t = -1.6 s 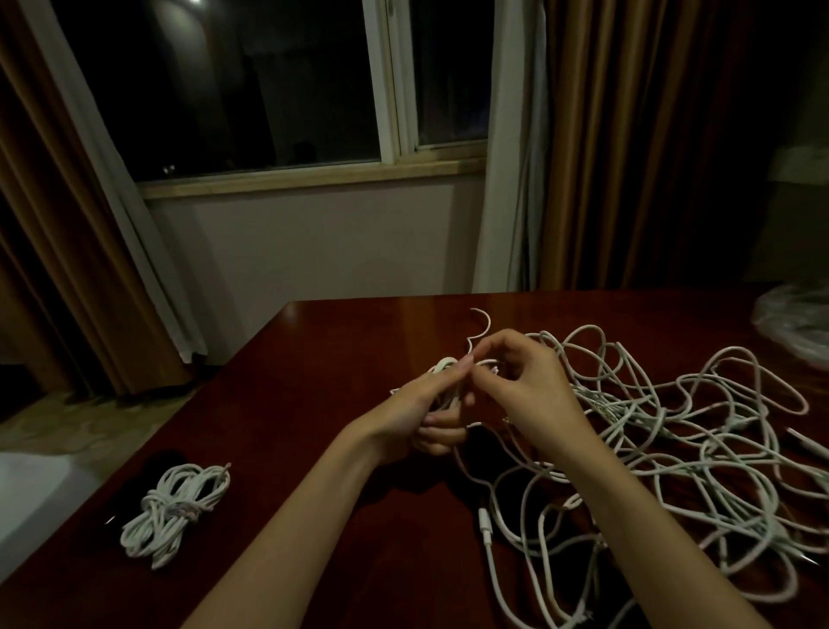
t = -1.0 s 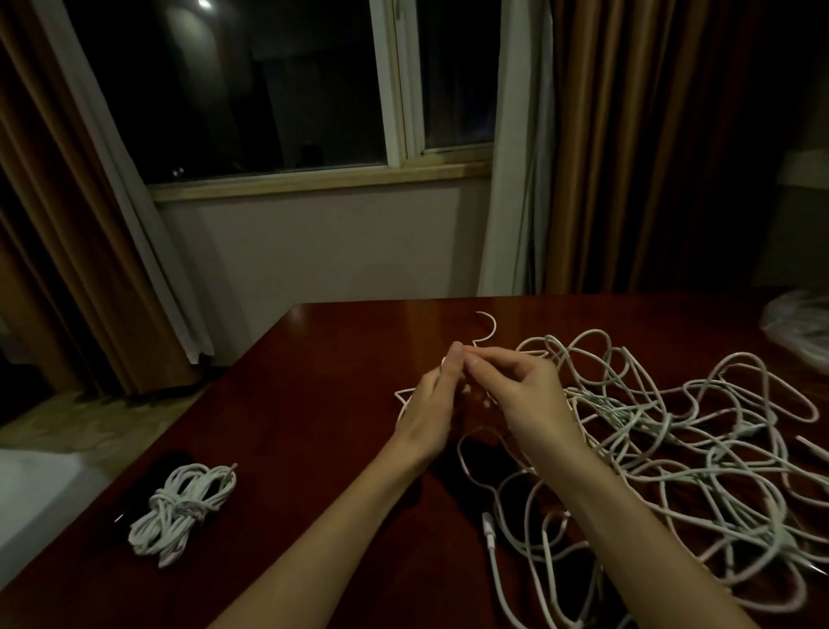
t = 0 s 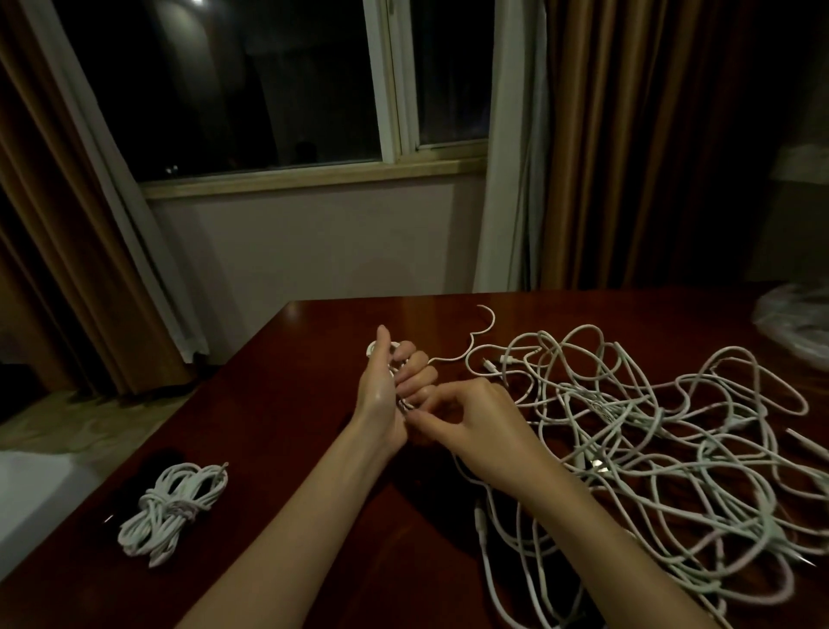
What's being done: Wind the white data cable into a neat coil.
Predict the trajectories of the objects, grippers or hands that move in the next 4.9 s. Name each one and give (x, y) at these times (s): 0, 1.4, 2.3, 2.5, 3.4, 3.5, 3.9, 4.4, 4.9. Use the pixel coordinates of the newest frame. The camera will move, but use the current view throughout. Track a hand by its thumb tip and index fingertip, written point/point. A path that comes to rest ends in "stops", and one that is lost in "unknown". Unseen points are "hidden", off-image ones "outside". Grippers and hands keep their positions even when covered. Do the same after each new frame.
white data cable: (398, 377) (433, 390) (452, 392) (425, 371) (407, 379) (409, 382) (454, 380) (460, 375) (427, 403)
left hand: (384, 322)/(399, 365) (464, 368)/(443, 410) (448, 332)/(478, 406) (440, 328)/(460, 378) (399, 324)/(412, 367) (398, 323)/(411, 366) (455, 331)/(489, 377) (473, 353)/(462, 331) (421, 358)/(401, 398)
right hand: (404, 409)/(409, 426) (459, 369)/(458, 364) (448, 354)/(433, 347) (431, 374)/(416, 337) (415, 398)/(421, 379) (418, 393)/(430, 374) (427, 399)/(426, 386) (436, 402)/(443, 412) (430, 393)/(433, 388)

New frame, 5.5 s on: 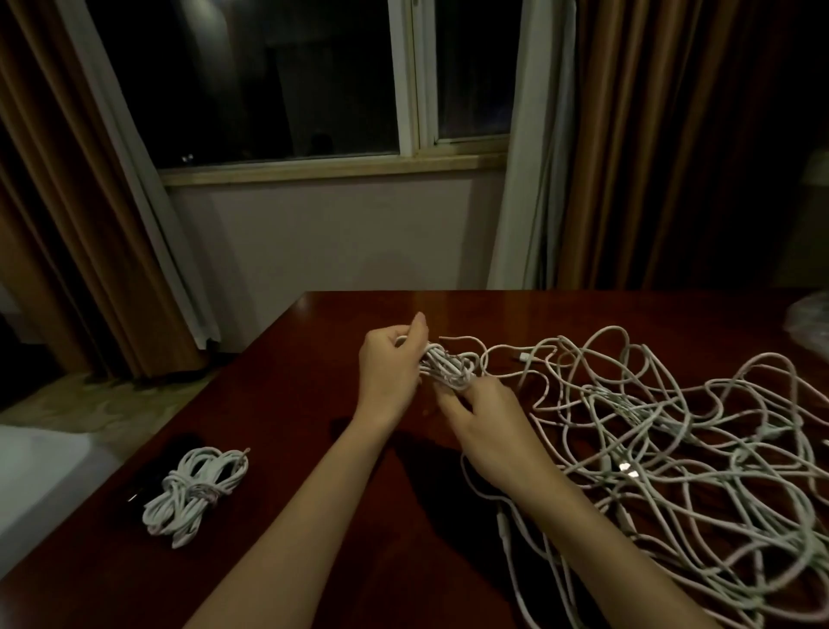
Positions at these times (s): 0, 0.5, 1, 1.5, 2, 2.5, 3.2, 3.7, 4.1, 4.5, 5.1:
white data cable: (444, 366) (433, 370) (468, 378) (448, 376) (472, 391) (453, 371) (469, 394) (463, 370) (435, 370) (470, 394) (454, 373)
left hand: (423, 313)/(419, 363) (426, 325)/(422, 373) (456, 327)/(459, 367) (428, 327)/(421, 376) (463, 335)/(455, 380) (426, 324)/(423, 365) (466, 334)/(461, 380) (443, 324)/(443, 367) (421, 324)/(417, 371) (463, 341)/(440, 388) (424, 327)/(423, 374)
right hand: (434, 382)/(431, 414) (416, 384)/(415, 416) (467, 344)/(464, 376) (421, 392)/(438, 439) (467, 344)/(473, 372) (428, 392)/(425, 432) (464, 359)/(462, 371) (466, 371)/(448, 381) (443, 363)/(433, 389) (472, 360)/(474, 377) (446, 383)/(438, 416)

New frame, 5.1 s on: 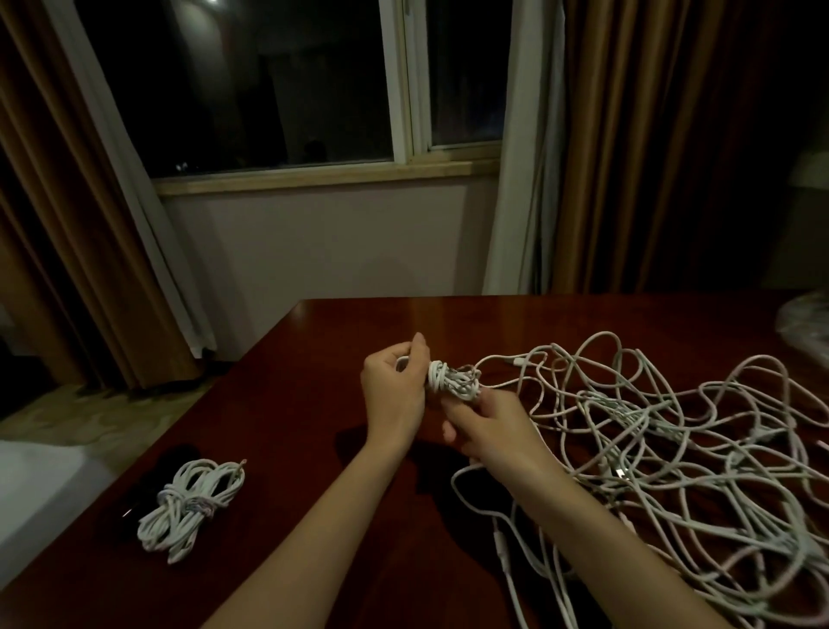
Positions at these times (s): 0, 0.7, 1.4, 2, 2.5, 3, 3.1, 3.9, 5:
white data cable: (449, 380) (464, 406) (484, 356) (471, 360) (455, 362) (473, 366) (482, 377) (475, 399) (508, 389)
left hand: (420, 335)/(419, 382) (456, 350)/(447, 395) (485, 346)/(483, 366) (467, 349)/(484, 353) (457, 349)/(469, 352) (472, 355)/(489, 354) (478, 360)/(496, 351) (476, 383)/(488, 374) (501, 367)/(501, 342)
right hand: (442, 390)/(435, 424) (459, 367)/(463, 401) (480, 355)/(488, 370) (462, 381)/(467, 371) (462, 394)/(448, 379) (471, 371)/(466, 358) (481, 359)/(478, 354) (479, 365)/(474, 350) (516, 349)/(522, 345)

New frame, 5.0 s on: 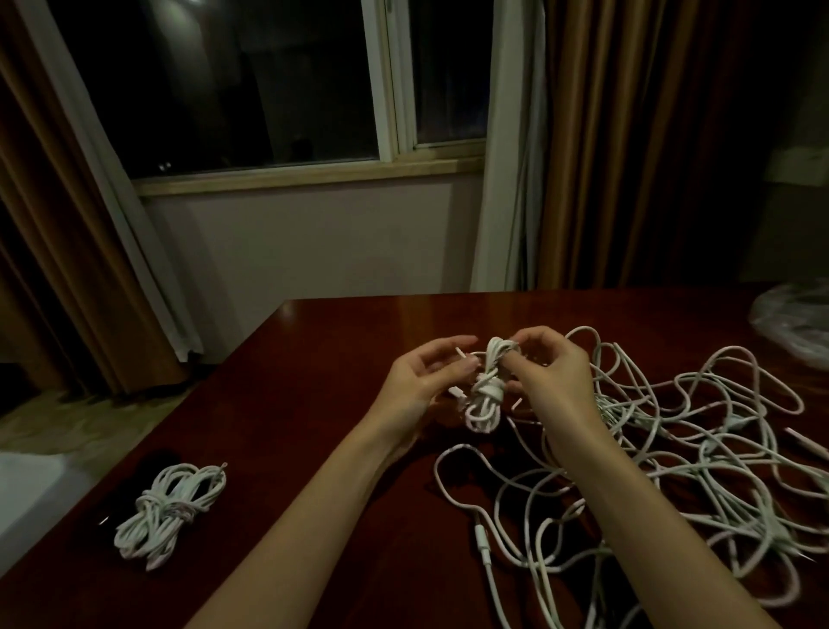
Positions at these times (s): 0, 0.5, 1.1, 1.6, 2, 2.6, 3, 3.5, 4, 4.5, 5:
white data cable: (488, 385) (486, 368) (456, 367) (323, 428) (284, 425) (373, 409) (393, 419) (382, 418) (395, 421) (398, 416) (379, 406)
left hand: (480, 364)/(481, 339) (477, 372)/(478, 360) (442, 378)/(446, 356) (318, 434)/(331, 405) (275, 418)/(280, 415) (374, 397)/(377, 394) (395, 407)/(394, 383) (390, 393)/(388, 388) (397, 399)/(401, 386) (390, 401)/(395, 388) (368, 397)/(375, 388)
right hand: (496, 346)/(501, 341) (490, 346)/(500, 311) (455, 377)/(454, 353) (321, 428)/(325, 408) (275, 438)/(280, 416) (385, 386)/(392, 382) (394, 386)/(403, 391) (391, 386)/(380, 381) (401, 387)/(387, 395) (418, 373)/(411, 369) (378, 411)/(379, 394)

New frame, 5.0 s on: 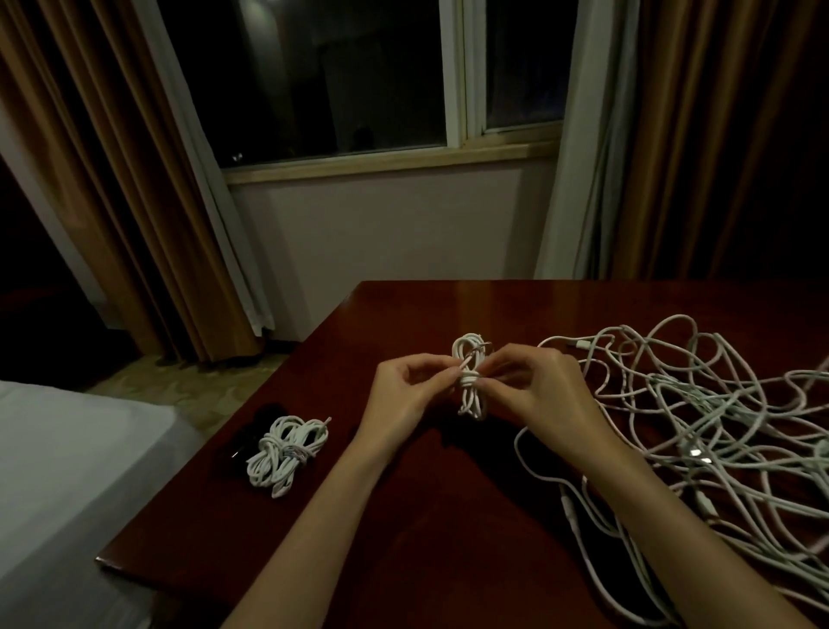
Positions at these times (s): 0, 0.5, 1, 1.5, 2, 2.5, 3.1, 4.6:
white data cable: (470, 377) (408, 411) (311, 456) (319, 460) stops
white data cable: (725, 428) (725, 428) (725, 428) (725, 428) (725, 428) (784, 431) (631, 392) (549, 329)
left hand: (459, 369)/(464, 362) (405, 412)/(410, 392) (315, 454)/(322, 438) (362, 409)/(370, 397) (534, 400)/(538, 389) (548, 373)/(550, 381) (550, 334)/(577, 350) (503, 317)/(500, 350)
right hand: (471, 381)/(471, 367) (402, 406)/(409, 395) (306, 447)/(323, 442) (406, 395)/(401, 389) (562, 384)/(549, 376) (541, 395)/(546, 403) (544, 312)/(541, 310) (569, 342)/(556, 362)

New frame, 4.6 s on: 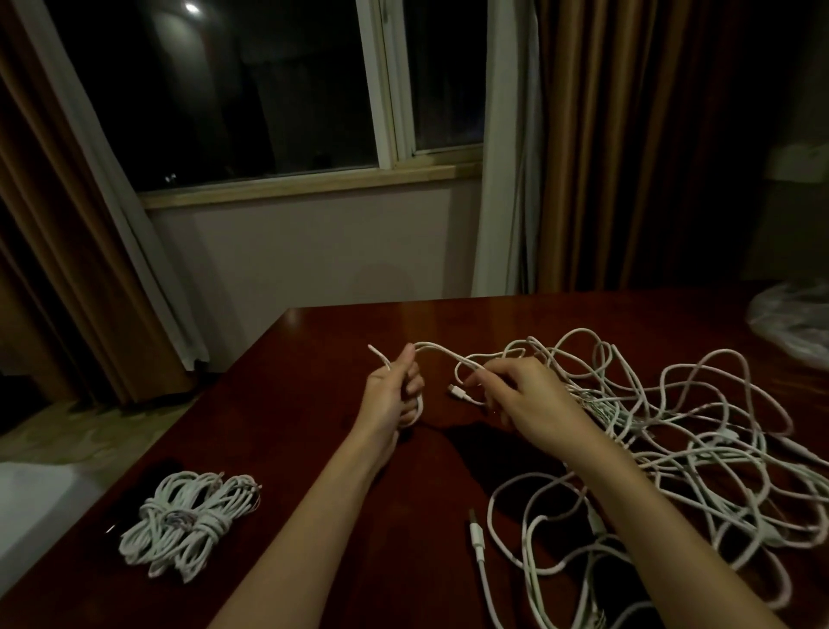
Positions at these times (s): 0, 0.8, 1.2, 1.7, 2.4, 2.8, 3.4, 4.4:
white data cable: (434, 363) (413, 375) (439, 383) (380, 368) (386, 375) (438, 382) (392, 367) (374, 365)
left hand: (414, 344)/(411, 379) (414, 344)/(436, 355) (456, 360)/(459, 383) (402, 338)/(389, 372) (395, 340)/(404, 358) (482, 377)/(487, 399) (410, 339)/(416, 365) (395, 335)/(403, 359)
right hand: (474, 366)/(463, 388) (464, 399)/(464, 397) (464, 381)/(465, 386) (478, 380)/(472, 386) (478, 395)/(478, 393) (479, 386)/(486, 381) (483, 379)/(477, 380) (473, 389)/(470, 387)

